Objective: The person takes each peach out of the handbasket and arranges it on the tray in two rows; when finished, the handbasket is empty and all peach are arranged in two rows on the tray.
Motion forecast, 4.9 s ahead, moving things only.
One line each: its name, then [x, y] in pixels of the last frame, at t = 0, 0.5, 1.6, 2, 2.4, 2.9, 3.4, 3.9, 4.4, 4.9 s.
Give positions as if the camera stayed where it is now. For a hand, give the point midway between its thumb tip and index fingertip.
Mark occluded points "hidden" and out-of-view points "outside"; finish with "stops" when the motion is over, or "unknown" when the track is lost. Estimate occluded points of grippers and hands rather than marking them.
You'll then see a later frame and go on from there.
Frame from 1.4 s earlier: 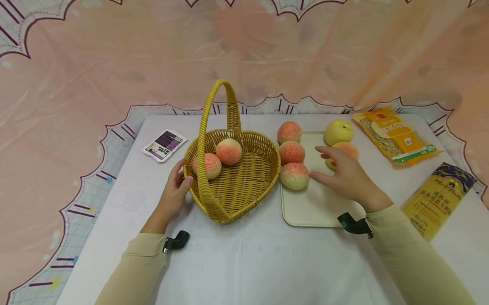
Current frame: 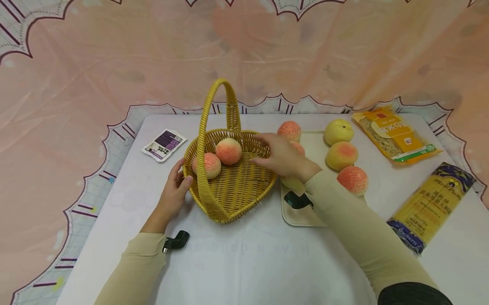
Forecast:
pink and cream peach: [228, 152] [228, 152] [230, 155] [231, 156] [232, 160] [232, 163] [233, 171] [249, 165] [266, 165] [296, 170]
right hand: [246, 148] [227, 147] [229, 154] [230, 156] [229, 157] [226, 160] [227, 167] [242, 163] [262, 163] [292, 167]

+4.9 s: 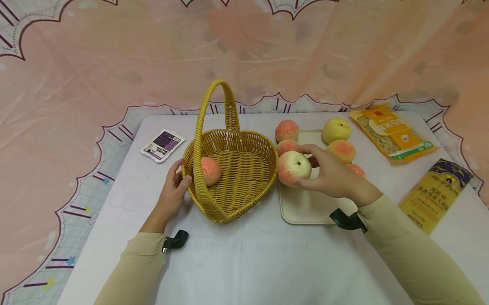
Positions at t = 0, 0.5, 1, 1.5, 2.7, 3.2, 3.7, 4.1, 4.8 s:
pink and cream peach: [293, 169] [301, 176] [304, 184] [303, 190] [297, 202] [294, 201] [294, 202] [295, 201] [289, 202]
right hand: [289, 165] [298, 175] [300, 183] [299, 188] [293, 200] [291, 200] [292, 199] [293, 198] [291, 187]

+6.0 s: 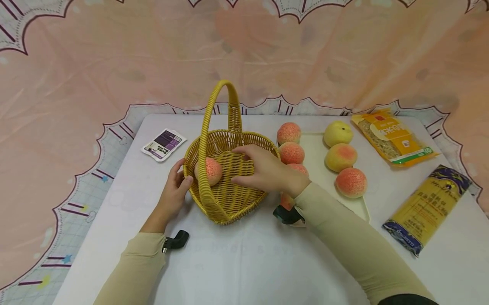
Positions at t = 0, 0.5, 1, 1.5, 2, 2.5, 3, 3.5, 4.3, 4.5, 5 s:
speckled red-pink peach: [209, 172] [209, 172] [209, 172] [210, 173] [210, 173] [211, 180] [213, 185] [218, 181] [234, 173] [238, 172] [263, 173]
right hand: [228, 165] [211, 164] [205, 170] [205, 171] [206, 172] [207, 179] [205, 184] [211, 179] [225, 170] [231, 170] [258, 173]

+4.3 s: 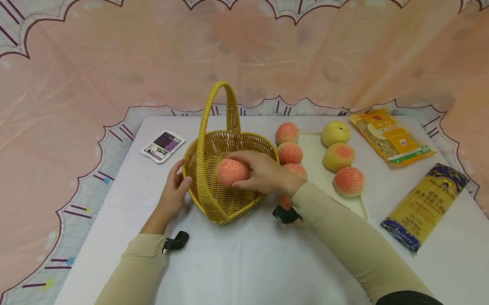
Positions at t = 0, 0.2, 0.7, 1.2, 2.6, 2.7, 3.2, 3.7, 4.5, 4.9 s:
speckled red-pink peach: [233, 173] [237, 172] [262, 173] [306, 179] [339, 196] [338, 198] [340, 205] [344, 210] [351, 209] [353, 210]
right hand: [224, 171] [230, 170] [256, 173] [301, 180] [334, 194] [333, 196] [335, 202] [339, 205] [346, 205] [347, 206]

